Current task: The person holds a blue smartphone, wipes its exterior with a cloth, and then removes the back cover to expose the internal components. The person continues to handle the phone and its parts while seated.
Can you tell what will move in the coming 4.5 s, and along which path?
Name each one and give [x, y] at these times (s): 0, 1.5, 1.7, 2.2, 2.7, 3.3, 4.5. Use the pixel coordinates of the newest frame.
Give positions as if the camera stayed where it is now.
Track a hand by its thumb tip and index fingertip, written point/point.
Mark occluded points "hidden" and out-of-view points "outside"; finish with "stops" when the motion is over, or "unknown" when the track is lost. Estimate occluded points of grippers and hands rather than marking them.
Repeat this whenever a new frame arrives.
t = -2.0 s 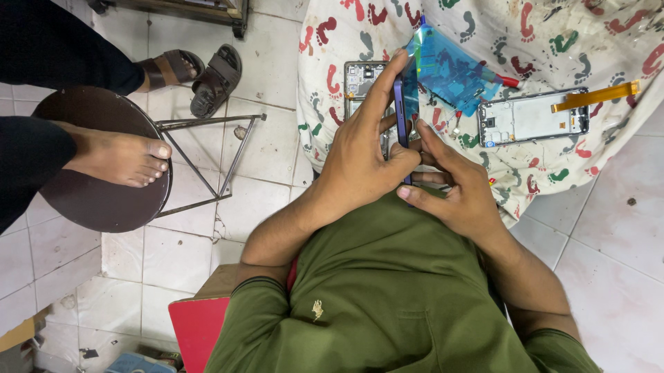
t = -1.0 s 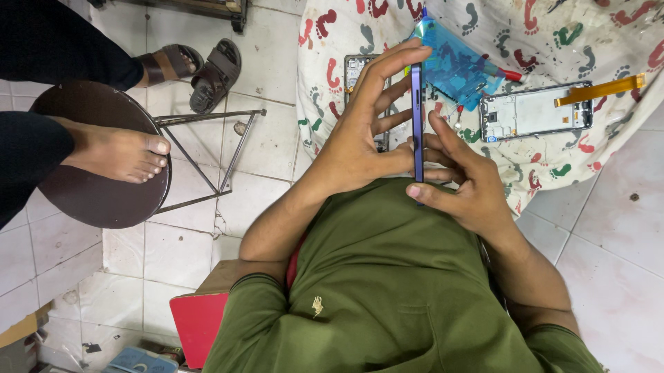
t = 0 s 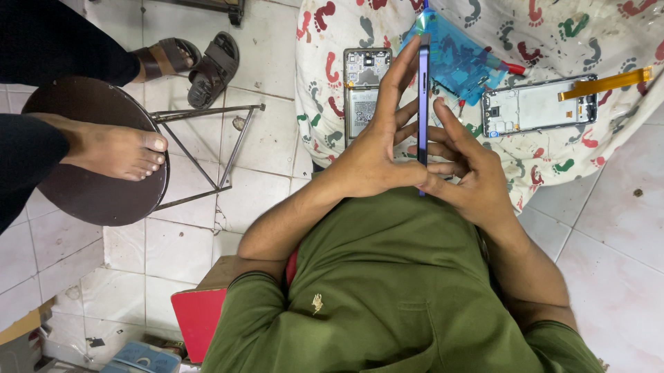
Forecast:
blue smartphone: [423, 114] [437, 104] [437, 105] [437, 106] [438, 106] [438, 107] [382, 107]
left hand: [422, 173]/[404, 50] [437, 184]/[422, 64] [437, 184]/[422, 65] [433, 182]/[417, 70] [434, 182]/[418, 70] [432, 184]/[416, 71] [347, 70]/[425, 92]
right hand: [418, 181]/[442, 104] [429, 166]/[446, 100] [430, 166]/[446, 101] [430, 165]/[446, 101] [432, 165]/[446, 102] [431, 167]/[446, 102] [440, 64]/[460, 17]

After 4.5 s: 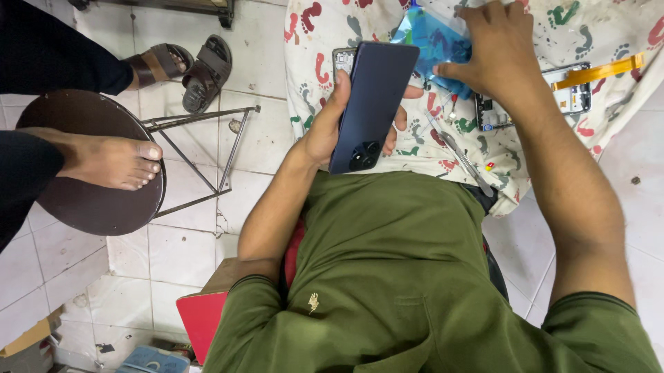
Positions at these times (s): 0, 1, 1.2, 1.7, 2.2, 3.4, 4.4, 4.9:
blue smartphone: [373, 107] [401, 153] [418, 153] [418, 156] [415, 155] [399, 179] [427, 152] [430, 156]
translucent blue plastic sheet: [438, 50] [542, 251] [528, 232] [530, 205] [522, 189] [551, 95] [536, 197] [525, 164]
left hand: [335, 72]/[417, 90] [394, 147]/[427, 160] [403, 162]/[424, 175] [403, 163]/[429, 169] [402, 158]/[419, 183] [412, 159]/[422, 186] [412, 153]/[419, 173] [415, 161]/[413, 181]
right hand: [432, 60]/[451, 11] [519, 178]/[534, 168] [497, 170]/[506, 152] [492, 153]/[489, 132] [505, 149]/[498, 140] [461, 152]/[469, 133] [465, 159]/[454, 142] [481, 166]/[457, 147]

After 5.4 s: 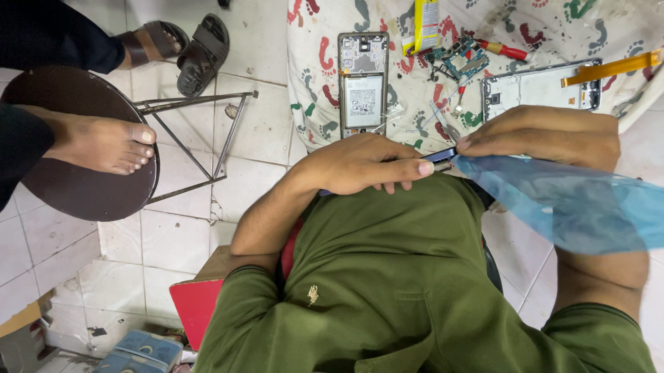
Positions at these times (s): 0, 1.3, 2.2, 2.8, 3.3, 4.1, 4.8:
blue smartphone: [436, 159] [405, 172] [395, 168] [407, 150] [428, 167] [405, 164] [399, 163]
translucent blue plastic sheet: [571, 204] [522, 93] [546, 78] [592, 172] [578, 72] [546, 127] [493, 152]
left hand: [423, 168]/[413, 184] [421, 159]/[414, 184] [409, 150]/[420, 181] [392, 120]/[444, 164] [398, 134]/[452, 114] [368, 106]/[418, 113] [358, 108]/[409, 112]
right hand: [486, 160]/[467, 141] [470, 161]/[477, 141] [470, 159]/[488, 138] [482, 130]/[500, 112] [471, 156]/[486, 98] [445, 175]/[470, 109] [433, 202]/[446, 132]

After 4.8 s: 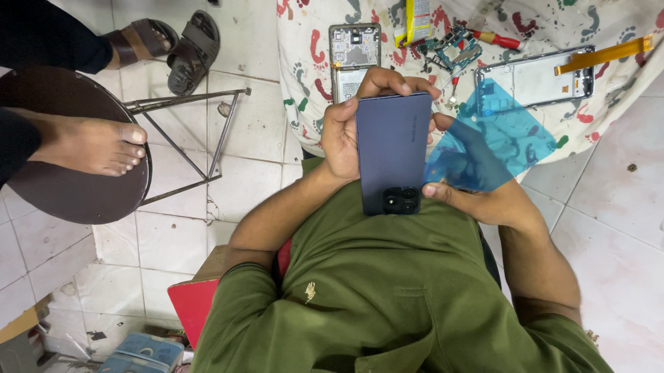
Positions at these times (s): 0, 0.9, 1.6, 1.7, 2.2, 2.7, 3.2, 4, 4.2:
blue smartphone: [393, 153] [387, 147] [367, 126] [368, 126] [362, 118] [358, 113] [316, 85] [398, 139] [400, 138]
translucent blue plastic sheet: [488, 140] [465, 155] [487, 129] [491, 129] [492, 114] [474, 124] [498, 111] [566, 94] [566, 94]
left hand: [350, 98]/[401, 101] [341, 96]/[389, 91] [301, 93]/[346, 77] [298, 94]/[344, 76] [290, 93]/[332, 66] [286, 88]/[327, 61] [238, 76]/[271, 37] [371, 149]/[404, 100] [373, 147]/[402, 98]
right hand: [429, 193]/[440, 121] [425, 198]/[430, 138] [428, 192]/[440, 131] [432, 187]/[440, 132] [433, 168]/[430, 172] [424, 183]/[425, 191] [467, 163]/[464, 155] [410, 143]/[433, 115] [405, 150]/[439, 109]

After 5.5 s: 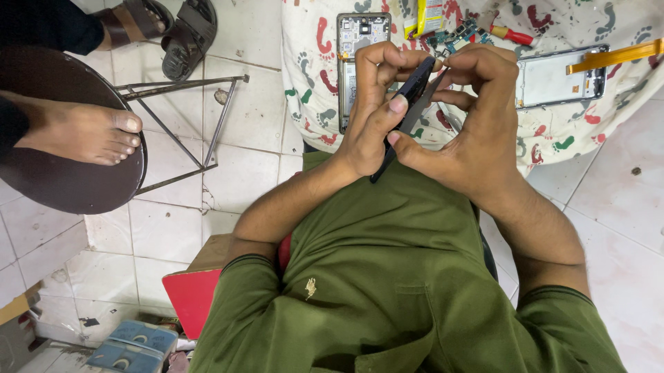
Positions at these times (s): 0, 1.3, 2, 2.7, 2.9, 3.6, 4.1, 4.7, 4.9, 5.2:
blue smartphone: [405, 109] [399, 107] [397, 107] [396, 107] [393, 106] [383, 101] [375, 95] stops
blue phone back cover: [417, 110] [421, 107] [418, 111] [417, 111] [407, 110] [395, 108] [391, 110] [392, 111] stops
left hand: [400, 102]/[399, 62] [390, 99]/[393, 58] [385, 98]/[388, 57] [385, 100]/[387, 58] [386, 98]/[385, 58] [377, 86]/[373, 54] [358, 94]/[361, 60] stops
right hand: [393, 133]/[458, 66] [391, 134]/[465, 68] [391, 137]/[471, 73] [391, 139]/[470, 73] [382, 148]/[449, 66] [373, 172]/[412, 90] [369, 173]/[414, 86] [372, 173]/[418, 91] stops

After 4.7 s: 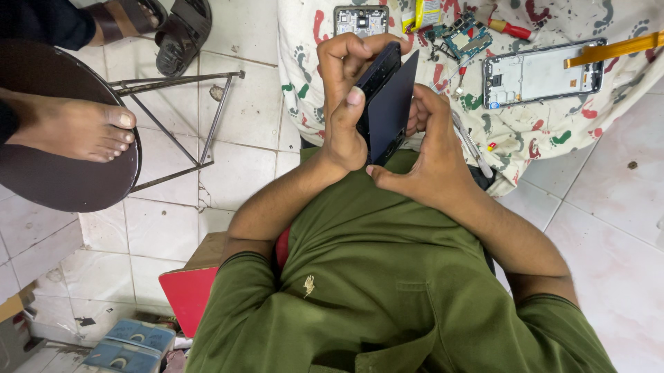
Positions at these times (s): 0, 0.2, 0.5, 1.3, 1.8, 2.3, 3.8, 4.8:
blue smartphone: [377, 91] [377, 93] [375, 93] [373, 98] [373, 99] [373, 102] [381, 139] [412, 151]
blue phone back cover: [392, 108] [394, 109] [396, 109] [400, 107] [407, 106] [419, 98] [530, 87] [532, 89]
left hand: [356, 93]/[365, 54] [359, 92]/[365, 57] [357, 92]/[364, 56] [351, 90]/[362, 56] [350, 90]/[360, 54] [342, 86]/[355, 48] [324, 65]/[378, 57] [393, 84]/[424, 81]
right hand: [371, 170]/[418, 87] [371, 170]/[420, 86] [374, 169]/[420, 85] [376, 168]/[423, 86] [376, 167]/[427, 85] [381, 160]/[436, 80] [499, 134]/[550, 103] [395, 167]/[427, 91]

